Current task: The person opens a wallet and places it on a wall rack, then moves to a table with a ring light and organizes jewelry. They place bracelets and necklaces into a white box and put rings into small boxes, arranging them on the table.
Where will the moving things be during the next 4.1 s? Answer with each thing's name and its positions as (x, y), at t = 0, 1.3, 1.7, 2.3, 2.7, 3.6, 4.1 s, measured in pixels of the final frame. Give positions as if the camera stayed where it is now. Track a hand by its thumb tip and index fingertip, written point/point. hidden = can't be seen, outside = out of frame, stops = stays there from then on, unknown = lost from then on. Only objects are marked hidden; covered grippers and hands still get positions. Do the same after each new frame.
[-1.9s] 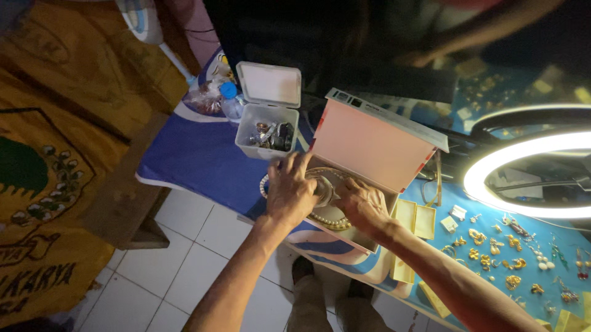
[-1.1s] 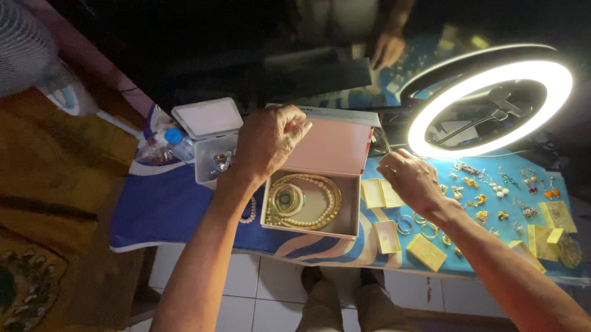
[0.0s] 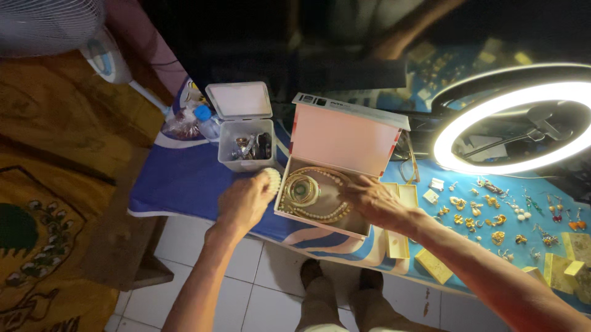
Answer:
pearl bracelet: (271, 180) (328, 185) (329, 181) (327, 176) (329, 177) (330, 192) (331, 189)
small lilac bead earring: hidden hidden hidden (354, 192) (357, 193) (367, 195) (363, 194)
left hand: (270, 191)/(264, 188) (329, 194)/(320, 196) (332, 190)/(323, 193) (328, 184)/(321, 191) (329, 185)/(323, 191) (325, 201)/(323, 201) (320, 188)/(322, 189)
right hand: (349, 202)/(339, 200) (345, 210)/(340, 206) (343, 209)/(333, 204) (359, 188)/(351, 187) (362, 193)/(352, 187) (374, 194)/(363, 187) (383, 198)/(370, 188)

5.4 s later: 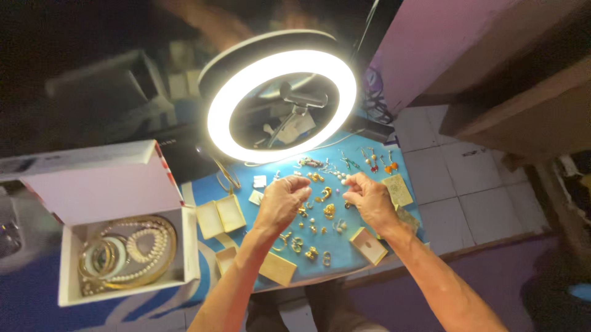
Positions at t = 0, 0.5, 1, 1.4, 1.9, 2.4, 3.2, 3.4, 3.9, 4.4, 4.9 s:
small lilac bead earring: hidden (338, 191) (344, 189) (348, 187) (375, 177) hidden hidden hidden hidden hidden hidden
left hand: (309, 189)/(309, 182) (313, 184)/(311, 177) (301, 182)/(298, 175) (304, 185)/(301, 176) (304, 183)/(303, 177) (282, 182)/(281, 174) (257, 190)/(257, 182) (252, 189)/(252, 182) (229, 194)/(228, 185) (243, 205)/(239, 199) (280, 200)/(275, 195)
right hand: (346, 195)/(347, 184) (343, 196)/(340, 186) (343, 187)/(341, 184) (355, 186)/(346, 183) (381, 174)/(379, 174) (367, 181)/(364, 176) (340, 194)/(338, 185) (334, 191)/(331, 182) (304, 189)/(300, 180) (317, 202)/(313, 197) (386, 201)/(384, 196)

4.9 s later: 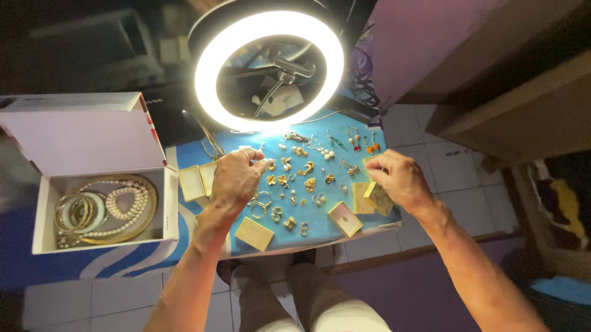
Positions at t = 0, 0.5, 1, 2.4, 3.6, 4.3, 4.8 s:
small open gold box: (345, 219) (359, 224) (209, 201) (201, 207) (224, 201) stops
pair of gold hoop earrings: (263, 199) (263, 199) (263, 199) (263, 199) (228, 188) (222, 189) (225, 199)
left hand: (266, 162)/(262, 158) (264, 168)/(263, 164) (196, 189)/(195, 164) (186, 193)/(198, 185) (208, 185)/(221, 178) stops
right hand: (370, 172)/(369, 168) (352, 205)/(351, 204) (213, 173)/(217, 169) (261, 185)/(261, 182) (228, 179)/(233, 178) (223, 177)/(226, 175) (224, 189)/(229, 190)

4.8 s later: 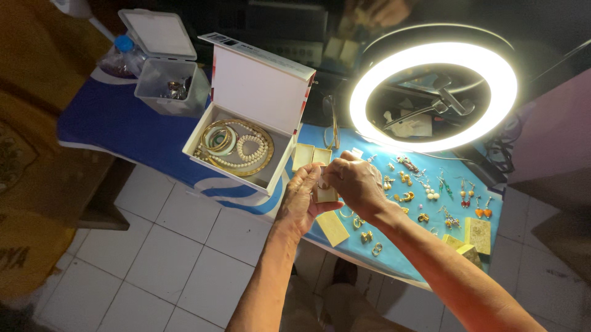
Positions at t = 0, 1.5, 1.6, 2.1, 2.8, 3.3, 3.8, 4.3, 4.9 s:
small open gold box: (325, 187) (312, 182) (314, 182) (316, 179) (325, 182) (322, 181) (320, 179) (317, 177) (314, 183)
pair of gold hoop earrings: (346, 212) (350, 195) (353, 187) (346, 177) (321, 176) (319, 178) (318, 183) (315, 182) (313, 188)
left hand: (316, 167)/(325, 165) (314, 175)/(313, 167) (312, 173)/(315, 167) (310, 161)/(317, 162) (310, 157)/(323, 159) (308, 159)/(321, 160) (308, 158)/(321, 158) (302, 159)/(315, 156) (301, 161)/(310, 160)
right hand: (326, 175)/(328, 179) (351, 192)/(356, 194) (355, 187)/(359, 187) (349, 174)/(341, 166) (321, 172)/(320, 168) (323, 173)/(316, 169) (318, 180)/(313, 176) (322, 170)/(323, 167) (323, 181)/(311, 171)

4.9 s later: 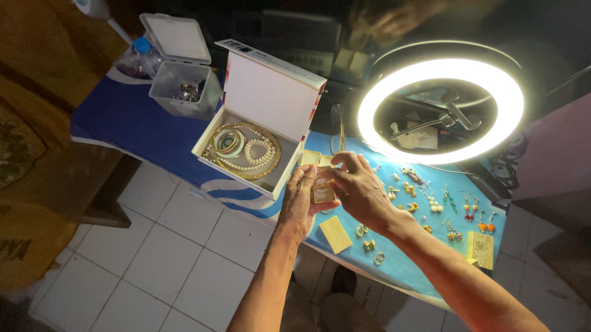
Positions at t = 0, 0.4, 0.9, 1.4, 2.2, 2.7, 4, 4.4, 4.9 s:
small open gold box: (322, 187) (323, 188) (322, 189) (318, 184) (298, 177) (316, 186) (189, 182) (189, 172) (177, 167)
pair of gold hoop earrings: (321, 192) (322, 194) (322, 194) (319, 192) (301, 184) (317, 193) (198, 189) (198, 179) (185, 174)
pair of silver hoops: hidden hidden hidden hidden (328, 206) (353, 194) (279, 150) (264, 145) (267, 150)
left hand: (311, 166)/(319, 165) (311, 167)/(320, 166) (311, 169)/(321, 169) (315, 175)/(317, 168) (301, 176)/(296, 162) (316, 184)/(314, 169) (191, 175)/(188, 166) (194, 168)/(194, 159) (182, 163)/(184, 156)
right hand: (331, 186)/(320, 176) (331, 189)/(325, 186) (333, 190)/(321, 176) (342, 176)/(335, 167) (333, 200)/(335, 200) (356, 191)/(356, 189) (282, 142)/(280, 149) (267, 144)/(265, 144) (265, 149)/(272, 145)

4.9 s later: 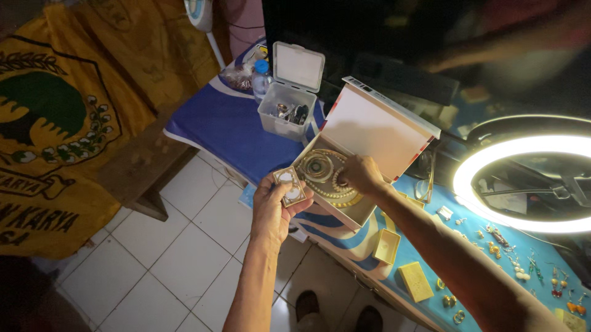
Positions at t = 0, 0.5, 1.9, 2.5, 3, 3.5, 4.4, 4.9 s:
small open gold box: (289, 186) (293, 181) (442, 255) (436, 266) (430, 267) (436, 265) stops
pair of gold hoop earrings: (293, 194) (297, 189) (443, 265) (436, 272) (431, 270) (426, 267) hidden hidden
gold and pearl earrings: (449, 244) (449, 244) (449, 244) (449, 244) (449, 244) (447, 241) (446, 240) (416, 247)
left hand: (288, 182)/(288, 174) (292, 178)/(293, 169) (441, 243)/(438, 239) (435, 250)/(422, 247) (424, 253)/(417, 242) (418, 246)/(415, 236) (476, 258)/(462, 235) (439, 249)/(435, 241)
right hand: (342, 179)/(348, 176) (344, 177)/(346, 172) (505, 274)/(500, 268) (506, 296)/(500, 290) (494, 286)/(489, 280) (473, 259)/(470, 246) (474, 258)/(466, 252) (459, 254)/(449, 244)

